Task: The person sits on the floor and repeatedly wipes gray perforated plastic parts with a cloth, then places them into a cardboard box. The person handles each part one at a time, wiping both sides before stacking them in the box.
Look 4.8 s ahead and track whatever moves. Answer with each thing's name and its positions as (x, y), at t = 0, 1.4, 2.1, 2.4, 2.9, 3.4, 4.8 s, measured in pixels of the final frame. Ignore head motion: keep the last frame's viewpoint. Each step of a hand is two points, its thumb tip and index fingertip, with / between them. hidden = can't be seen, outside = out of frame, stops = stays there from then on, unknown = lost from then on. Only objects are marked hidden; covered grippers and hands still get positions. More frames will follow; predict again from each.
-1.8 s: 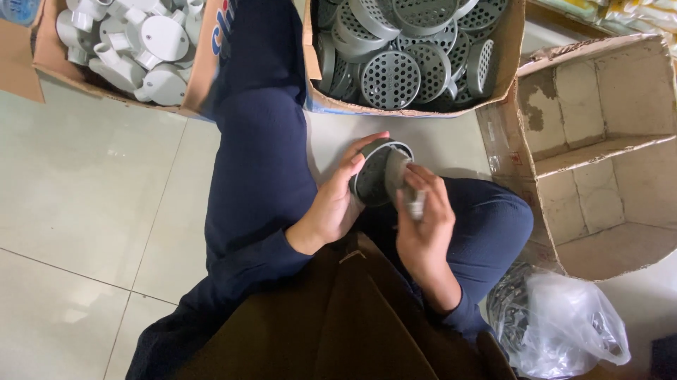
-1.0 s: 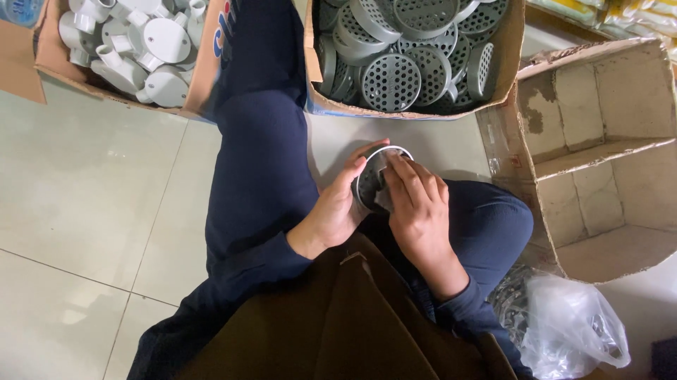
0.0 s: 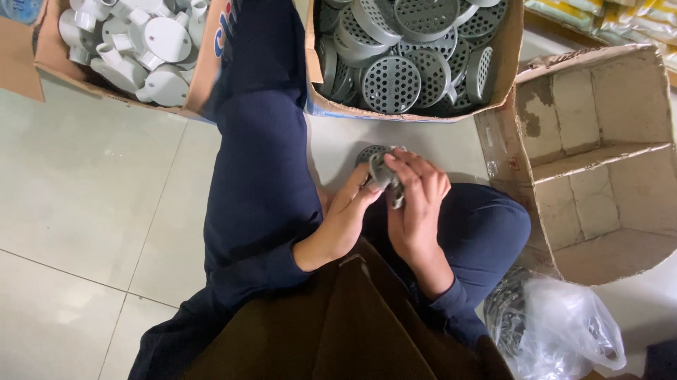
gray perforated round plastic part: (379, 179) (391, 115) (483, 52) stops
gray perforated round plastic part: (370, 160) (370, 160) (378, 162) (381, 163) (376, 163) (381, 184) (376, 190)
gray wiping cloth: (387, 173) (424, 190) (452, 171) (451, 169) (440, 169) (409, 159) (387, 179)
left hand: (382, 185)/(395, 163) (380, 115)/(380, 101) (435, 140)/(430, 137) (381, 186)/(390, 142) (383, 175)/(374, 168) (369, 160)/(384, 164) (371, 179)/(374, 190)
right hand: (386, 183)/(388, 157) (427, 176)/(417, 176) (474, 162)/(450, 158) (477, 161)/(446, 157) (462, 161)/(439, 155) (399, 157)/(404, 125) (386, 183)/(379, 155)

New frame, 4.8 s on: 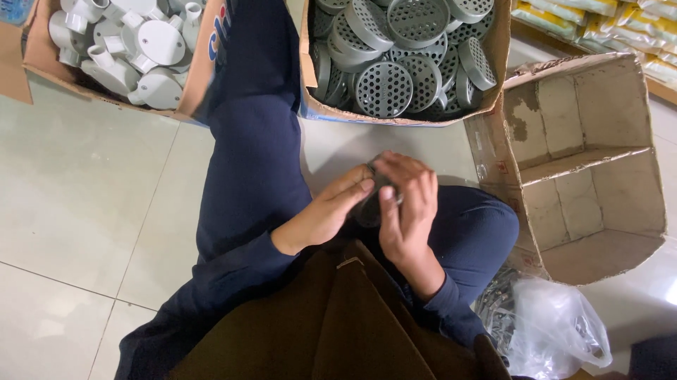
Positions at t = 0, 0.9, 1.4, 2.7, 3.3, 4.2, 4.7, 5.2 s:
gray perforated round plastic part: (376, 195) (392, 174) (401, 154) (385, 165) (388, 156) (354, 74) (341, 80) (341, 80)
gray wiping cloth: (387, 184) (402, 182) (403, 201) (374, 164) (401, 166) (415, 175) (408, 178) hidden
left hand: (370, 184)/(373, 194) (373, 165)/(378, 177) (401, 185)/(390, 181) (358, 154)/(376, 151) (370, 167)/(372, 134) (368, 102)/(354, 53) (384, 120)/(365, 90) (326, 42)/(313, 16)
right hand: (386, 188)/(380, 160) (424, 172)/(412, 143) (422, 165)/(397, 166) (375, 194)/(365, 180) (401, 194)/(393, 160) (430, 176)/(436, 157) (420, 173)/(421, 154) (500, 141)/(511, 151)

